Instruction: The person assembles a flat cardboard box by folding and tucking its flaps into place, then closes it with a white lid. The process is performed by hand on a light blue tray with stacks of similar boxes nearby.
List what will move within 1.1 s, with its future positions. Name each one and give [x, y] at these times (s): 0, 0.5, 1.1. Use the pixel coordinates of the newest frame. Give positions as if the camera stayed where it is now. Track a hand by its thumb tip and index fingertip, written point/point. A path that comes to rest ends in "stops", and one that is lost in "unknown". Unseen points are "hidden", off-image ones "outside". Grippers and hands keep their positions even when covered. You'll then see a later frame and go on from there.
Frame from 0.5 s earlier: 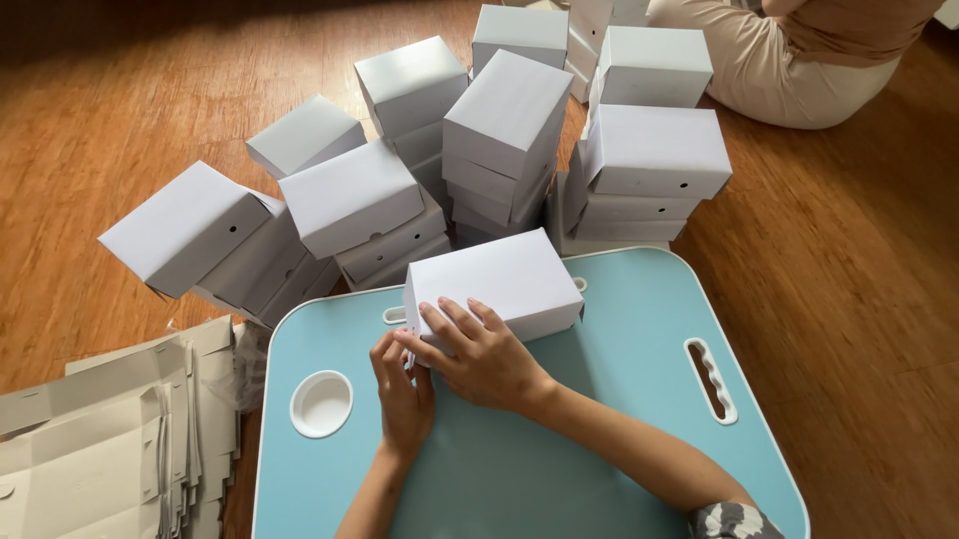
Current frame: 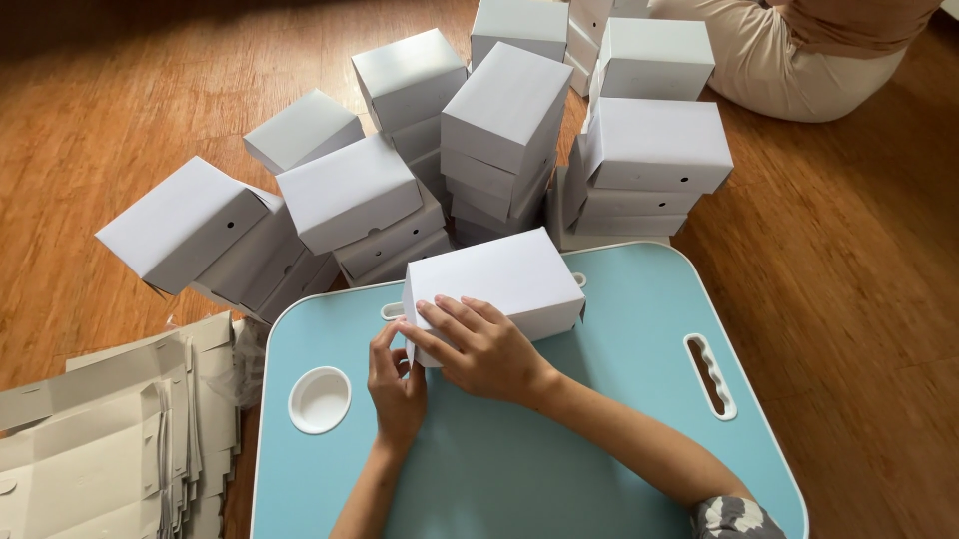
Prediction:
left hand: [412, 351]/[402, 324] [406, 350]/[402, 326] [436, 378]/[432, 321]
right hand: [434, 342]/[400, 327] [431, 348]/[400, 334] [451, 325]/[435, 282]

